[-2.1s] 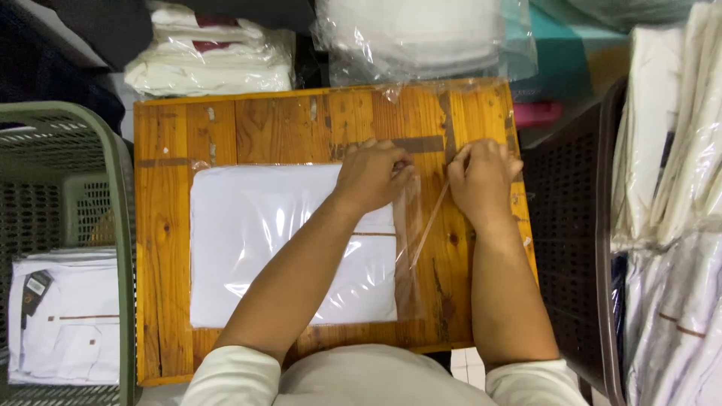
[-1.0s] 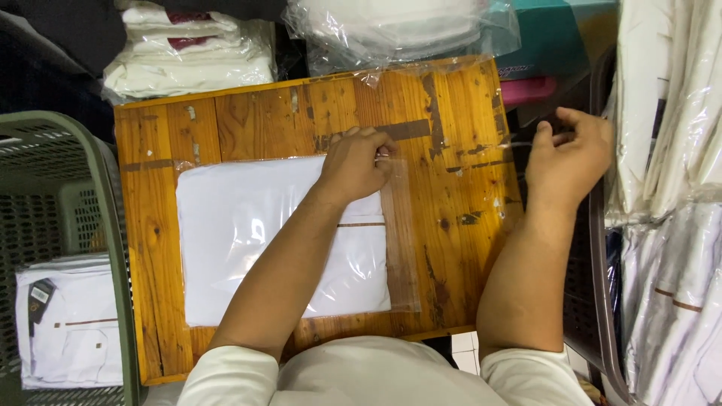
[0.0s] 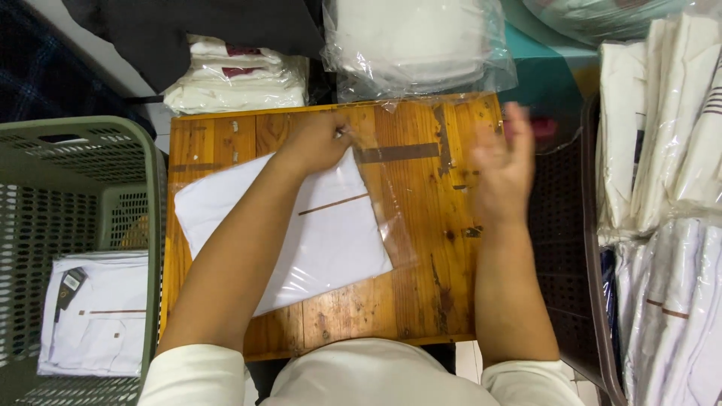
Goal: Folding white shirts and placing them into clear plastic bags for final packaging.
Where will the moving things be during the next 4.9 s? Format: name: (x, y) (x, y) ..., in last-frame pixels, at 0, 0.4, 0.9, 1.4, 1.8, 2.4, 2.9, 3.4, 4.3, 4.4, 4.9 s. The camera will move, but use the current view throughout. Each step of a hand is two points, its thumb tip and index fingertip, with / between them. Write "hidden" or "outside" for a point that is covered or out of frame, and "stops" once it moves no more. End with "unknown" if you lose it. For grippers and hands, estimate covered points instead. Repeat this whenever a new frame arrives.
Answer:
folded white shirt in clear bag: (284, 229) (291, 232) (292, 237) (304, 235) (309, 232) (343, 242) (354, 252) stops
left hand: (349, 136)/(349, 137) (360, 142)/(359, 145) (362, 157)/(360, 155) (373, 178)/(371, 153) (330, 155)/(327, 155) (288, 206)/(273, 194) (283, 166)/(285, 166) (284, 165)/(287, 165) (273, 170)/(274, 164) (273, 170)/(279, 155) (278, 172)/(290, 171)
right hand: (472, 152)/(515, 109) (375, 203)/(380, 194) (376, 208)/(377, 197) (390, 207)/(392, 196) (394, 229)/(403, 210) (363, 152)/(377, 123) (381, 154)/(399, 131) (392, 156)/(394, 126) (405, 156)/(395, 147) (401, 156)/(394, 146) (346, 166)/(340, 140)

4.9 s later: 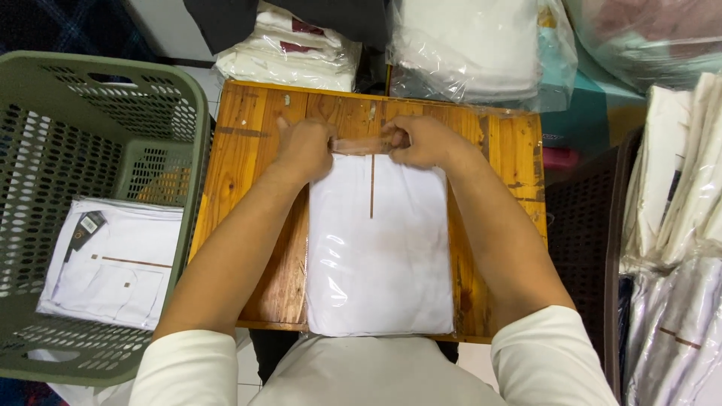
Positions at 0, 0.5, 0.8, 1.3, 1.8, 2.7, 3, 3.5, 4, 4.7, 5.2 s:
left hand: (321, 152)/(332, 153) (352, 156)/(362, 138) (346, 155)/(352, 154) (349, 160)/(353, 160) (344, 154)/(342, 158) (328, 160)/(333, 155) (325, 170)/(331, 171) (317, 173)/(324, 174) (310, 181)/(321, 179) (352, 171)/(361, 148) (358, 212)/(368, 185)
right hand: (391, 157)/(386, 132) (394, 157)/(390, 153) (404, 159)/(402, 148) (413, 160)/(410, 150) (425, 162)/(420, 154) (430, 164)/(426, 160) (430, 170)/(427, 169) (443, 179)/(430, 175) (444, 185)/(425, 175) (433, 167)/(435, 135) (385, 216)/(395, 175)

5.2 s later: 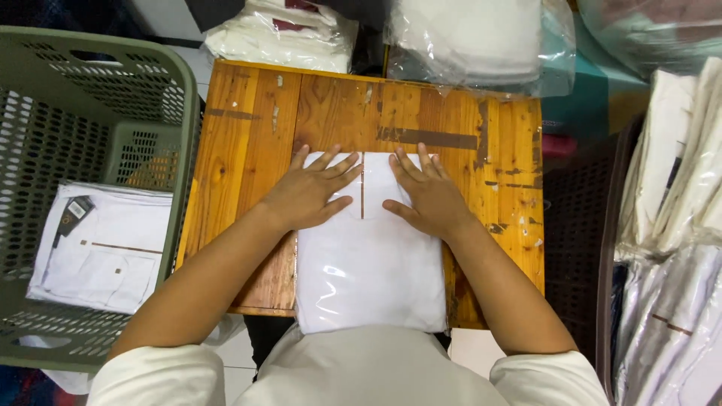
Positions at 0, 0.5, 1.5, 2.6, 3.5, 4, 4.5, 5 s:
folded white shirt in clear bag: (370, 240) (367, 242) (370, 239) (378, 186) (348, 174) stops
left hand: (351, 199)/(362, 170) (337, 185)/(337, 173) (362, 167)/(342, 154) (320, 115)/(321, 102) (316, 277)/(305, 255) (329, 121)/(324, 94) (341, 124)/(341, 102) (342, 125)/(342, 104)
right hand: (379, 203)/(390, 161) (399, 202)/(410, 168) (370, 164)/(381, 153) (427, 139)/(429, 116) (380, 251)/(380, 231) (357, 130)/(369, 106) (351, 132)/(360, 107) (354, 134)/(360, 110)

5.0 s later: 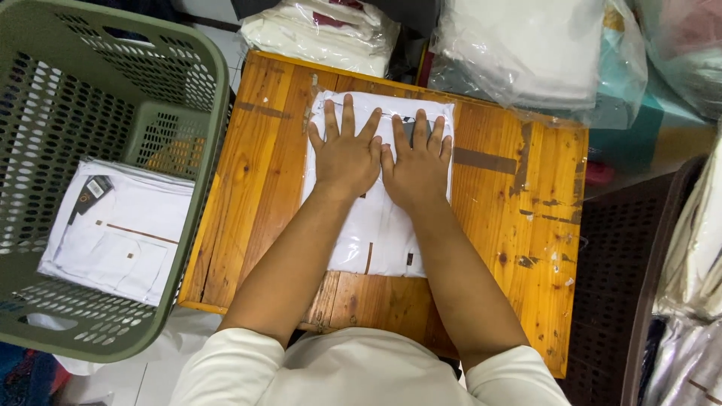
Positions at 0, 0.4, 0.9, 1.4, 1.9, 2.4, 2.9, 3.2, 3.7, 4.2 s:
folded white shirt in clear bag: (377, 185) (377, 185) (374, 187) (378, 196) (262, 132) (62, 223) (113, 240) (113, 238) (120, 199) (120, 199)
left hand: (376, 135)/(377, 112) (376, 137)/(377, 114) (321, 163)/(310, 140) (318, 200)/(307, 191) (198, 189)/(189, 181) (69, 262)/(59, 277) (108, 285)/(66, 278) (115, 263)/(74, 272) (251, 285)/(235, 237) (367, 333)/(356, 282)
right hand: (387, 145)/(395, 120) (385, 147)/(395, 121) (431, 171)/(455, 154) (442, 190)/(449, 187) (332, 123)/(335, 85) (80, 192)/(66, 149) (141, 211)/(138, 174) (139, 211)/(142, 176) (275, 209)/(263, 185) (385, 283)/(378, 252)

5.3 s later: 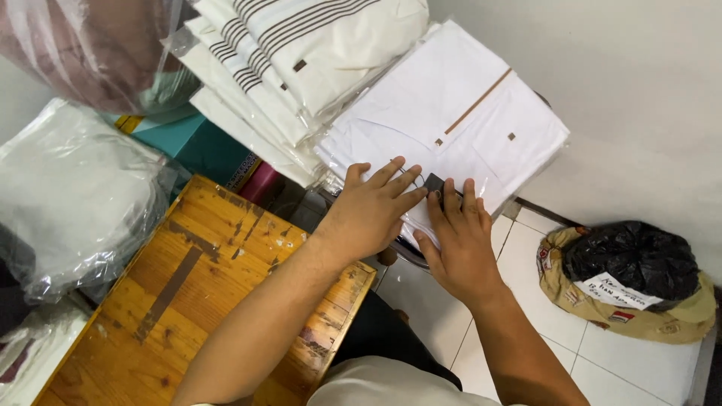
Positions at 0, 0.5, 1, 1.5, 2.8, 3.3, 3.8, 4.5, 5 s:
folded white shirt with black tag: (446, 135) (439, 184) (171, 308) (148, 342) (127, 346) (133, 341) (131, 339) (121, 342) (119, 343)
clear plastic bag: (446, 135) (438, 184) (166, 311) (146, 342) (122, 347) (127, 341) (124, 340) (115, 343) (110, 346)
left hand: (396, 222)/(425, 191) (367, 219)/(401, 204) (168, 356)/(193, 330) (235, 346)/(205, 332) (158, 306)/(145, 295) (160, 299)/(142, 297) (149, 300)/(133, 301) (184, 319)/(170, 299) (128, 334)/(117, 322)
right hand: (416, 232)/(428, 197) (368, 270)/(385, 224) (276, 314)/(227, 306) (220, 267)/(222, 251) (176, 293)/(171, 292) (183, 291)/(181, 294) (219, 269)/(211, 275) (210, 274)/(224, 273) (184, 298)/(215, 271)

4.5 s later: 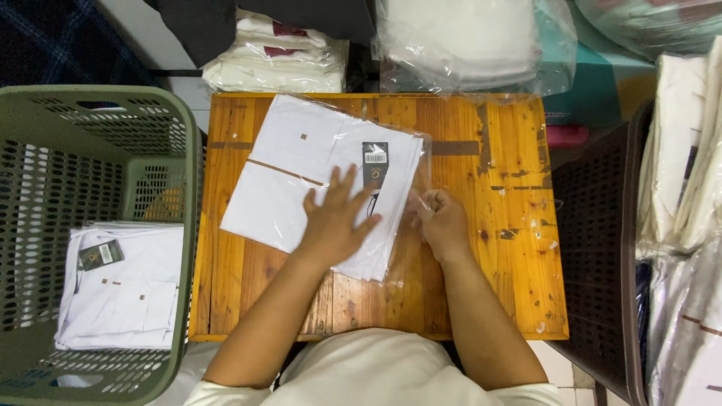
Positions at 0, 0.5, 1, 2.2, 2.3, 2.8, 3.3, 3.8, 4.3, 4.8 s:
folded white shirt with black tag: (324, 186) (320, 185) (328, 192) (384, 209) stops
clear plastic bag: (328, 188) (323, 186) (323, 192) (344, 207) (328, 204) (150, 174) (413, 209) (419, 218) (410, 219) (396, 239)
left hand: (381, 216)/(375, 186) (333, 186)/(323, 163) (311, 178)/(300, 157) (300, 199)/(288, 191) (285, 198)/(276, 180) (101, 217)/(79, 203) (350, 214)/(343, 177) (317, 206)/(323, 191) (307, 237)/(304, 180) (303, 241)/(284, 238)
right hand: (414, 193)/(422, 202) (385, 196)/(410, 189) (378, 192)/(393, 184) (425, 205)/(466, 166) (395, 217)/(407, 184) (384, 224)/(404, 183) (488, 211)/(542, 180) (485, 238)/(552, 180) (489, 257)/(526, 184) (489, 267)/(493, 241)

